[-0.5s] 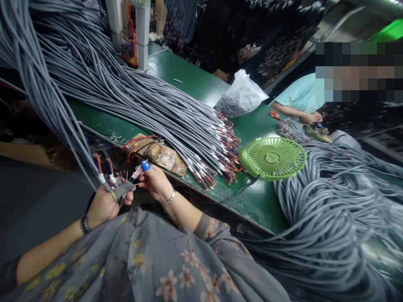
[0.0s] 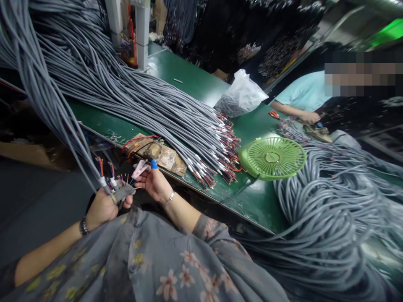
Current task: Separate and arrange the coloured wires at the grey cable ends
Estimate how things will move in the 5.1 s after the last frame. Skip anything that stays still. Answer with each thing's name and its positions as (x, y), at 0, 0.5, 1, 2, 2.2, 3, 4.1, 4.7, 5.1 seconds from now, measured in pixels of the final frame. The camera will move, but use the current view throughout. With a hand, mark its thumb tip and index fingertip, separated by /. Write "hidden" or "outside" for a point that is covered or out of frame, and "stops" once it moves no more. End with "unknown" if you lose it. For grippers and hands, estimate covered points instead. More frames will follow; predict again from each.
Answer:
left hand: (134, 190)/(129, 191) (131, 186)/(128, 187) (135, 186)/(129, 188) (131, 190)/(128, 196) (136, 200)/(130, 205) (138, 186)/(132, 185) (133, 196)/(129, 199) (133, 190)/(125, 194) (125, 184)/(124, 190)
right hand: (146, 154)/(137, 170) (140, 160)/(137, 169) (142, 156)/(135, 168) (128, 185)/(134, 186) (124, 190)/(132, 188) (140, 158)/(139, 170) (128, 182)/(136, 185) (124, 185)/(135, 187) (139, 167)/(137, 180)

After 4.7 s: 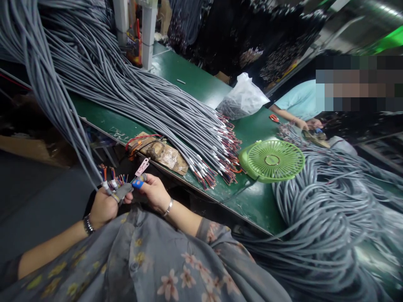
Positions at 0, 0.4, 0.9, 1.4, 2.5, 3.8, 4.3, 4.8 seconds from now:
bunch of grey cables with coloured wire ends: (63, 117) (63, 116) (64, 116) (63, 115) (62, 115) (58, 123) (47, 124) (50, 123)
left hand: (135, 187)/(127, 191) (128, 182)/(126, 187) (136, 180)/(132, 183) (127, 182)/(126, 186) (134, 181)/(128, 185) (144, 203)/(138, 209) (124, 199)/(131, 195) (137, 197)/(137, 194)
right hand: (127, 182)/(137, 185) (141, 165)/(139, 177) (144, 154)/(137, 166) (147, 154)/(137, 169) (142, 153)/(139, 163) (137, 196)/(135, 191) (146, 193)/(146, 191) (134, 196)/(139, 197)

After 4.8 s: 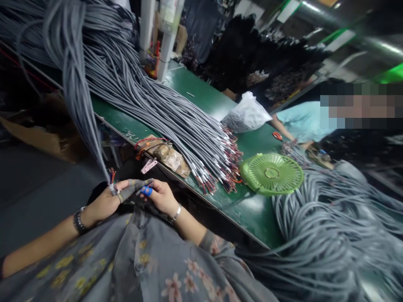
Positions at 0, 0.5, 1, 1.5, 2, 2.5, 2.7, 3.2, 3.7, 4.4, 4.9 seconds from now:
bunch of grey cables with coloured wire ends: (81, 116) (92, 115) (91, 114) (92, 113) (89, 113) stops
left hand: (142, 190)/(141, 189) (150, 192)/(141, 196) (144, 191)/(135, 194) (143, 187)/(134, 194) (141, 182)/(133, 188) (140, 180)/(130, 187) (141, 184)/(128, 189) (145, 184)/(133, 187) (145, 186)/(130, 192) (140, 182)/(129, 189) (144, 181)/(135, 187)
right hand: (139, 189)/(142, 193) (142, 182)/(148, 181) (136, 181)/(144, 182) (132, 179)/(140, 184) (136, 177)/(142, 182) (138, 186)/(142, 189) (159, 162)/(149, 177) (152, 155)/(145, 165) stops

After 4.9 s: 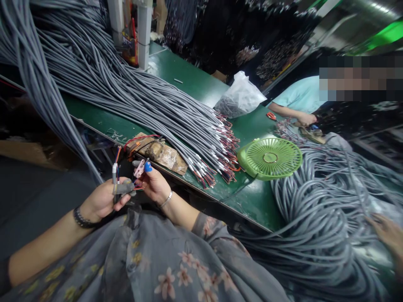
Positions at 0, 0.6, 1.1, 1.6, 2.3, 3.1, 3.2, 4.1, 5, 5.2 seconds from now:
left hand: (137, 187)/(129, 194) (137, 189)/(126, 195) (134, 193)/(123, 203) (140, 195)/(127, 205) (132, 193)/(124, 203) (138, 183)/(130, 191) (138, 184)/(131, 191) (133, 185)/(128, 194) (136, 193)/(126, 201) (132, 192)/(124, 200)
right hand: (141, 157)/(136, 169) (144, 154)/(135, 168) (138, 160)/(138, 171) (123, 190)/(134, 187) (142, 166)/(143, 176) (145, 155)/(136, 167) (145, 155)/(137, 166) (142, 159)/(138, 170) (149, 156)/(138, 174) (146, 159)/(136, 177)

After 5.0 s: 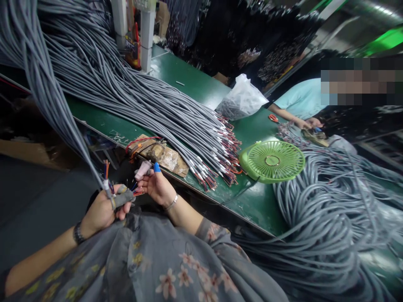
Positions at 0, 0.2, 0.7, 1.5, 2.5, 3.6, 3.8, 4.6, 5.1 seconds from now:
left hand: (137, 195)/(127, 202) (134, 193)/(126, 202) (138, 185)/(130, 191) (135, 196)/(128, 207) (140, 198)/(134, 207) (136, 192)/(129, 199) (136, 190)/(129, 195) (137, 187)/(133, 192) (141, 189)/(133, 194)
right hand: (151, 157)/(140, 175) (147, 160)/(138, 178) (146, 162)/(143, 172) (136, 175)/(135, 187) (124, 192)/(134, 190) (126, 184)/(135, 186) (126, 183)/(135, 186) (146, 158)/(137, 173) (148, 154)/(137, 169)

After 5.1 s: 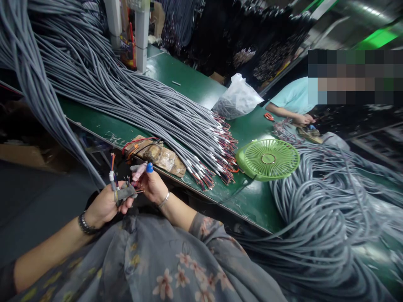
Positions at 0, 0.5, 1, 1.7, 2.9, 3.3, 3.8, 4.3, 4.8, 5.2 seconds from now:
left hand: (138, 191)/(131, 196) (136, 191)/(127, 200) (137, 188)/(130, 195) (131, 193)/(124, 198) (134, 188)/(128, 193) (135, 197)/(127, 207) (135, 197)/(128, 204) (134, 196)/(127, 205) (129, 193)/(123, 198) (139, 189)/(131, 196)
right hand: (145, 155)/(134, 170) (139, 165)/(135, 175) (143, 158)/(137, 173) (137, 162)/(135, 173) (145, 156)/(134, 171) (128, 189)/(133, 191) (132, 186)/(134, 190) (122, 190)/(133, 190) (141, 171)/(139, 180) (139, 159)/(136, 174)

